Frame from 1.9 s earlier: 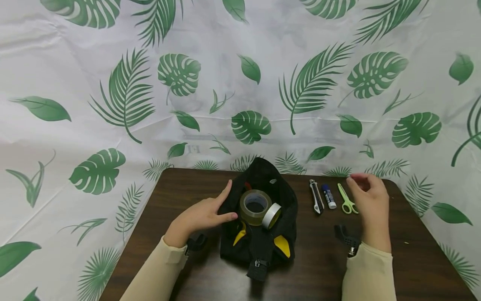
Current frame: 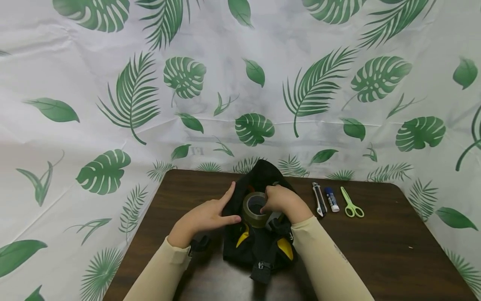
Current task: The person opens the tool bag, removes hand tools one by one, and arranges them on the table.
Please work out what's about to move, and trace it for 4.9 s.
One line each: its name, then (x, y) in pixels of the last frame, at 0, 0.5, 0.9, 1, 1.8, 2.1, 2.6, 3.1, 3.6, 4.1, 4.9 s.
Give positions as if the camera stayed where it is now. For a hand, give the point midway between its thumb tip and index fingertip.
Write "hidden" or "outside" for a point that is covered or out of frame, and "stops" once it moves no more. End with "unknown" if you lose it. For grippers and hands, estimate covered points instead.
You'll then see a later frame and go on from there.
white tape roll with yellow core: (272, 220) (270, 222) (268, 224) (268, 224) (268, 201) (273, 198) (330, 178) (375, 187) (375, 205) stops
right hand: (265, 207) (271, 218) (271, 218) (270, 217) (275, 205) (281, 205) (334, 190) (379, 196) (381, 210) (386, 210) (382, 191)

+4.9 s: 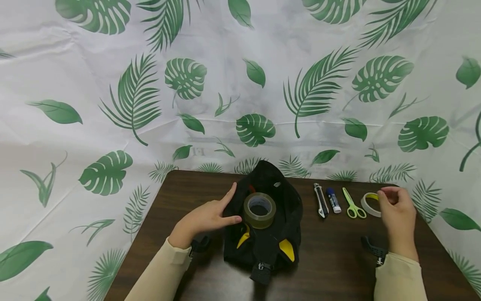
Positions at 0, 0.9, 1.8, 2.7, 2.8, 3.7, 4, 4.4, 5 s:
large clear packing tape roll: (260, 210) (260, 210) (260, 210) (257, 209) (257, 209) (259, 201) (261, 191) (291, 184) (332, 199)
right hand: (384, 191) (356, 181) (261, 195) (257, 205) (257, 205) (259, 196) (263, 188) (293, 181) (337, 197)

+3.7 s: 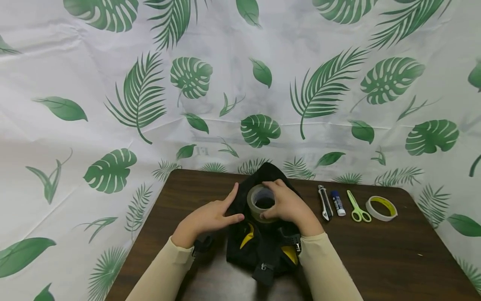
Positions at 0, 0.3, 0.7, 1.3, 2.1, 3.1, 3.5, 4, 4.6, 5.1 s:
large clear packing tape roll: (263, 202) (266, 193) (297, 187) (338, 203) (394, 237) (394, 237) (399, 242) stops
right hand: (263, 198) (267, 189) (299, 183) (343, 200) (404, 231) (397, 224) (320, 208) (268, 189) (258, 189) (258, 190)

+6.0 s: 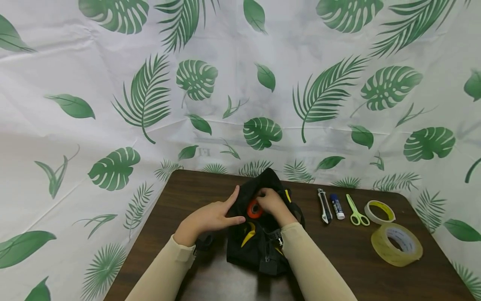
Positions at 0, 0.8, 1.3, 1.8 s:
small orange tape roll: (255, 209) (273, 194) (328, 206) (339, 238)
right hand: (259, 197) (281, 189) (336, 202) (347, 231)

